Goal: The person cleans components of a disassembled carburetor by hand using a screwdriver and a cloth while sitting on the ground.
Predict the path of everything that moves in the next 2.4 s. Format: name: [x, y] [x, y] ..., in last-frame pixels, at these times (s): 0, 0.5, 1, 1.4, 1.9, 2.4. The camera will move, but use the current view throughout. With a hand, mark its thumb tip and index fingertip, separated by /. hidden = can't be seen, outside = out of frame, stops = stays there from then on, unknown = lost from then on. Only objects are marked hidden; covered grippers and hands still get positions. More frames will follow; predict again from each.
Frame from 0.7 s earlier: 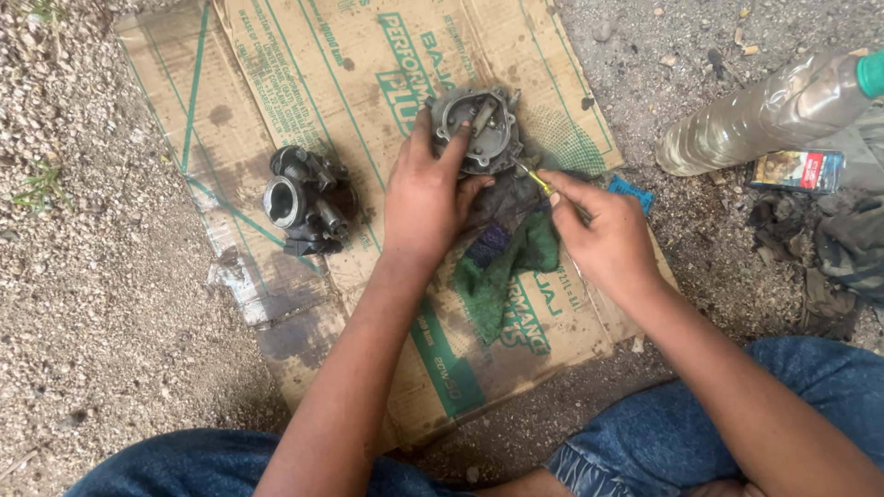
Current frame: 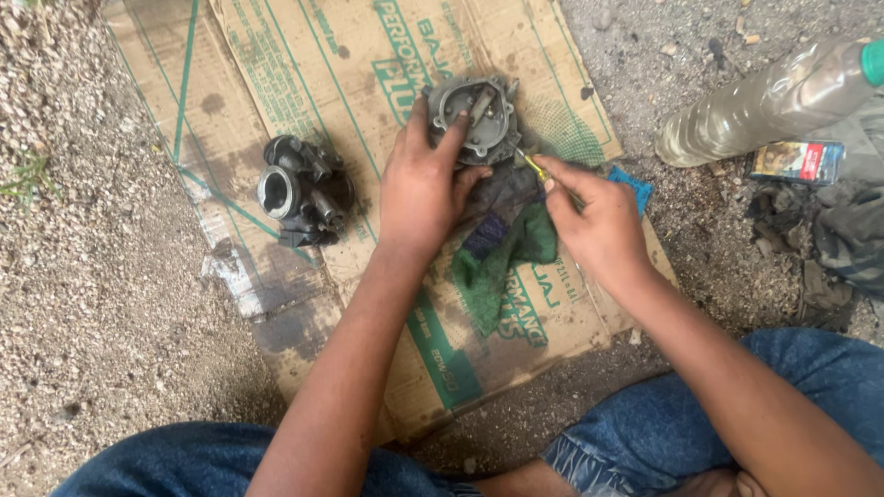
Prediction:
yellow-handled screwdriver: [541, 174] [551, 171] [540, 188] [522, 211] [542, 184] [536, 194]
right hand: [550, 188]/[538, 159] [561, 192]/[548, 159] [547, 212]/[535, 179] [538, 224]/[522, 197] [558, 206]/[544, 170] [549, 214]/[532, 187]

